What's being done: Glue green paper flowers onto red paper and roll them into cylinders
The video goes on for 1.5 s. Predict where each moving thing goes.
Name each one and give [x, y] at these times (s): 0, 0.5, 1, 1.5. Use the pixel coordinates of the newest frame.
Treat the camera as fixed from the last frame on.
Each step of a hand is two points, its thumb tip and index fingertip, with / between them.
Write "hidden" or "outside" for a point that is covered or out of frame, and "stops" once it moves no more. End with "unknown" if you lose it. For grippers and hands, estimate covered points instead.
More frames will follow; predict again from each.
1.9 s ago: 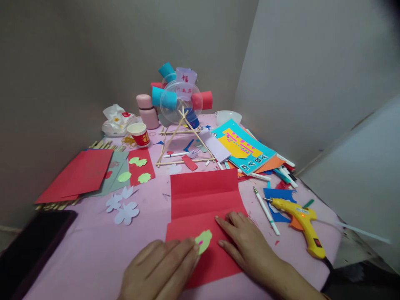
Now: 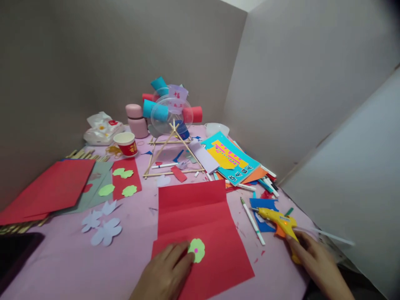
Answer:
yellow hot glue gun: [283, 223] [310, 224] [304, 222] [325, 230]
green paper flower with pink center: [196, 250] [196, 248] [194, 242] [194, 242]
left hand: [184, 267]/[195, 255] [189, 268]/[195, 254] [245, 237]/[246, 232] [264, 211]/[262, 221]
right hand: [288, 236]/[288, 235] [298, 233]/[299, 236] [297, 231]/[290, 237] [319, 237]/[300, 240]

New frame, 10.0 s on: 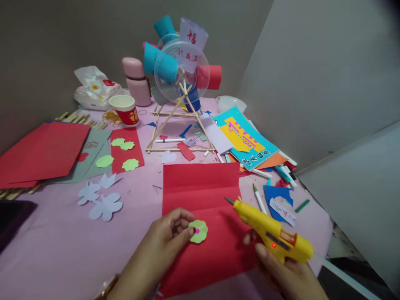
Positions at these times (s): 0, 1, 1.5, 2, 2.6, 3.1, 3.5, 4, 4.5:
yellow hot glue gun: [275, 235] [263, 230] [260, 237] [258, 236] [258, 236] stops
left hand: [195, 226]/[195, 226] [192, 224]/[192, 216] [201, 272]/[207, 249] [200, 267]/[205, 241] [196, 265]/[197, 235] [202, 262]/[209, 234] [198, 264]/[207, 235] [202, 267]/[205, 238] [203, 270]/[205, 237]
right hand: [257, 238]/[248, 240] [250, 233]/[240, 242] [249, 242]/[238, 236] [248, 244]/[235, 237] [249, 245]/[238, 237] stops

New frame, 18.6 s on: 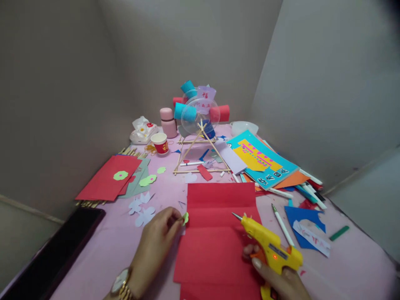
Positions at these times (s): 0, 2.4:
yellow hot glue gun: [273, 248] [278, 262]
green paper flower: [185, 218] [218, 253]
left hand: [182, 220]/[182, 226] outside/[225, 274]
right hand: [253, 255]/[248, 251] [260, 273]/[253, 262]

